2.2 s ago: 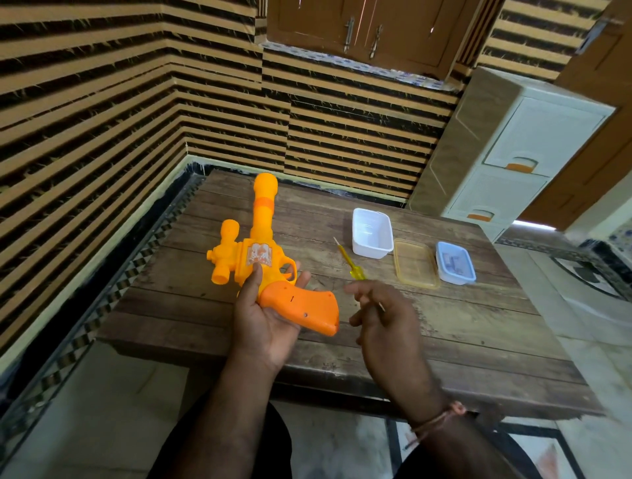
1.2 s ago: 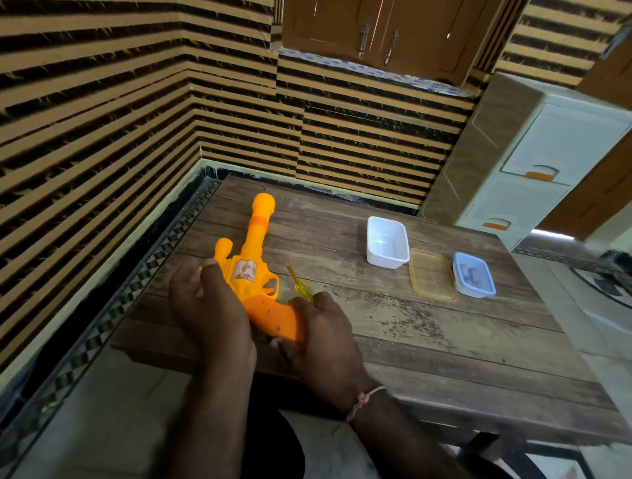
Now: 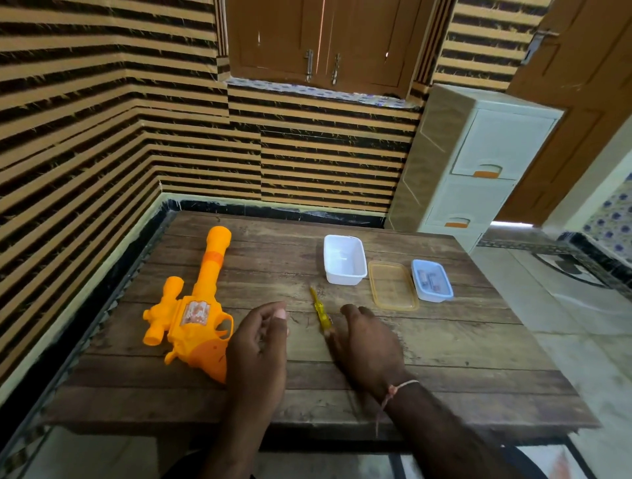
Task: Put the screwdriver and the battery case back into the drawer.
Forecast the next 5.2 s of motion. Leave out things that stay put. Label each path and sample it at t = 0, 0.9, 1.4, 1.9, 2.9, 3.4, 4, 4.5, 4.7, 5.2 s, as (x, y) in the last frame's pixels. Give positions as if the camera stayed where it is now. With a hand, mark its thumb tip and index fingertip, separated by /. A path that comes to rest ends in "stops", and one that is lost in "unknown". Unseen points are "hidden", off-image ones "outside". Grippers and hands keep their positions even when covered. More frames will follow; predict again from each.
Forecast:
yellow screwdriver: (322, 315) (329, 301) stops
white plastic container: (345, 260) (345, 260) (362, 291) (345, 317) (346, 331) (337, 360) (343, 365) (347, 377) (339, 390) (335, 392)
translucent yellowish lid: (393, 285) (407, 286) (402, 284) (370, 326) (372, 329) (344, 357) (343, 362) (347, 375) (339, 388) (335, 390)
left hand: (282, 312)/(289, 303) (337, 284)/(336, 272) (358, 336)/(360, 324) (346, 367)/(345, 360) (343, 340)/(309, 313) (310, 347)/(304, 317) (332, 347)/(318, 320) (330, 360)/(328, 329) (307, 328)/(330, 350) (293, 326)/(319, 355)
right hand: (328, 327)/(340, 312) (400, 323)/(402, 320) (431, 299)/(421, 292) (398, 315)/(398, 319) (391, 328)/(391, 326) (359, 356)/(370, 339) (373, 347)/(358, 335) (376, 324)/(356, 361) (369, 330)/(346, 373) (365, 334)/(336, 374)

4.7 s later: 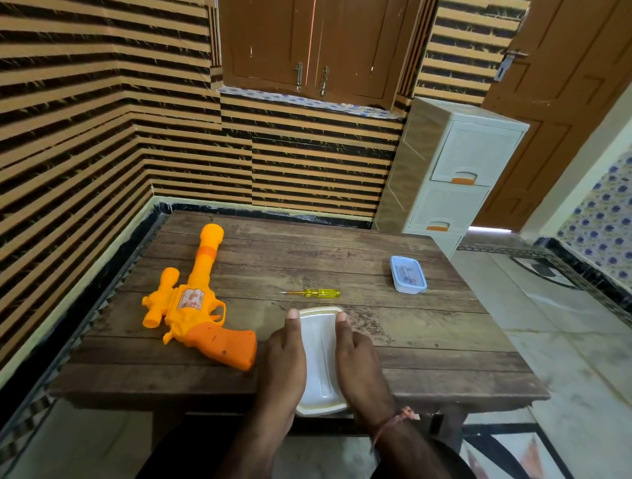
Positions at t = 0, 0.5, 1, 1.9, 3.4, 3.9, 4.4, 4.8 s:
yellow screwdriver: (312, 292) (312, 292) (312, 292) (312, 292) (312, 292) (312, 292) (312, 292) (321, 270)
white plastic container: (319, 361) (315, 363) (314, 347) (322, 320) (369, 284) stops
translucent yellowish lid: (319, 359) (315, 360) (314, 344) (322, 316) (370, 277) stops
blue-lidded battery case: (408, 274) (408, 274) (408, 274) (408, 274) (404, 273) (382, 253) (368, 269) (368, 269)
left hand: (292, 308)/(312, 329) (279, 306)/(302, 333) (295, 308)/(312, 339) (321, 324)/(330, 336) (311, 306)/(323, 313) (320, 289)/(328, 297) (325, 282)/(326, 268) (321, 275)/(318, 269)
right hand: (345, 309)/(325, 349) (342, 312)/(317, 349) (350, 313)/(330, 359) (333, 327)/(321, 343) (412, 272)/(429, 287) (398, 256)/(395, 268) (398, 263)/(396, 283) (397, 265)/(393, 280)

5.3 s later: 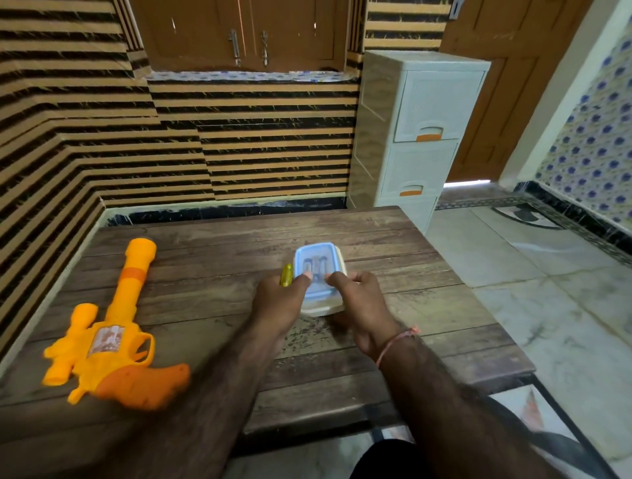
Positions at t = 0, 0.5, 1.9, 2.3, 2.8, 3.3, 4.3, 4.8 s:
yellow screwdriver: (285, 279) (225, 334) outside outside outside outside (449, 37) (428, 53)
white plastic container: (321, 301) (290, 338) outside outside outside outside (481, 38) (451, 63)
translucent yellowish lid: (321, 292) (289, 326) outside outside outside outside (480, 33) (450, 58)
blue-lidded battery case: (319, 270) (288, 292) outside outside outside outside (482, 16) (450, 41)
left hand: (307, 270)/(308, 282) (269, 293)/(275, 311) outside outside outside outside (455, 32)/(444, 38) (432, 46)/(423, 53)
right hand: (320, 274)/(334, 279) (292, 304)/(301, 292) outside outside outside outside (484, 14)/(480, 19) (454, 28)/(451, 54)

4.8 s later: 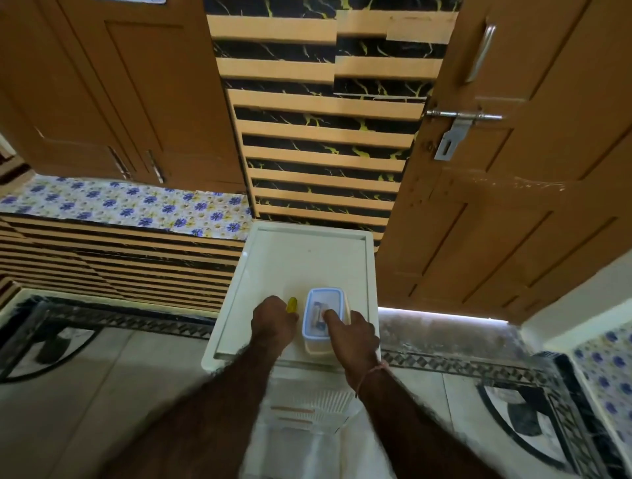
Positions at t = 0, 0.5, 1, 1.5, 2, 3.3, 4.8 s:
yellow screwdriver: (291, 311) (287, 324) (287, 324) (287, 324) (287, 324) (287, 324) (260, 385)
white plastic container: (324, 343) (325, 331) (325, 331) (325, 331) (325, 331) (325, 331) (301, 415)
translucent yellowish lid: (326, 331) (325, 324) (325, 324) (325, 324) (325, 324) (325, 324) (299, 403)
blue-lidded battery case: (324, 313) (324, 312) (324, 312) (324, 312) (324, 312) (324, 312) (305, 409)
white drawer flap with orange handle: (296, 395) (296, 395) (296, 395) (293, 396) (283, 434) (294, 386) (293, 367)
left hand: (298, 305)/(284, 308) (250, 350)/(256, 354) (270, 463)/(271, 420) (283, 436)/(286, 395) outside (277, 395)/(270, 380) (261, 405)/(281, 403)
right hand: (323, 306)/(336, 318) (352, 355)/(361, 356) outside/(308, 457) (306, 451)/(307, 439) outside/(290, 478) (302, 436)/(317, 421) (308, 411)/(320, 402)

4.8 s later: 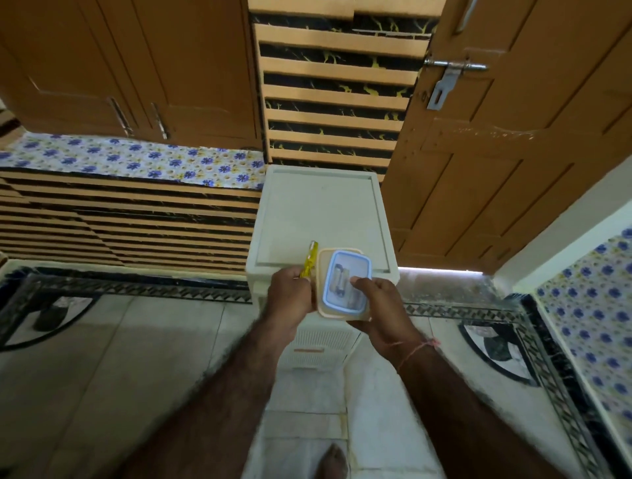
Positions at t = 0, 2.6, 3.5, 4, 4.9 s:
white plastic container: (341, 293) (323, 312) hidden hidden hidden
translucent yellowish lid: (339, 284) (323, 308) hidden hidden hidden
blue-lidded battery case: (347, 282) (324, 304) (324, 304) (324, 304) hidden
white drawer flap with orange handle: (318, 281) (318, 281) (318, 297) (320, 295) (314, 329)
left hand: (310, 283)/(326, 281) (295, 302)/(295, 305) (310, 319)/(310, 297) (316, 307)/(309, 292) (301, 386)/(304, 374)
right hand: (351, 281)/(356, 281) (337, 316)/(343, 311) (327, 325)/(327, 300) (324, 314)/(328, 296) (324, 395)/(320, 374)

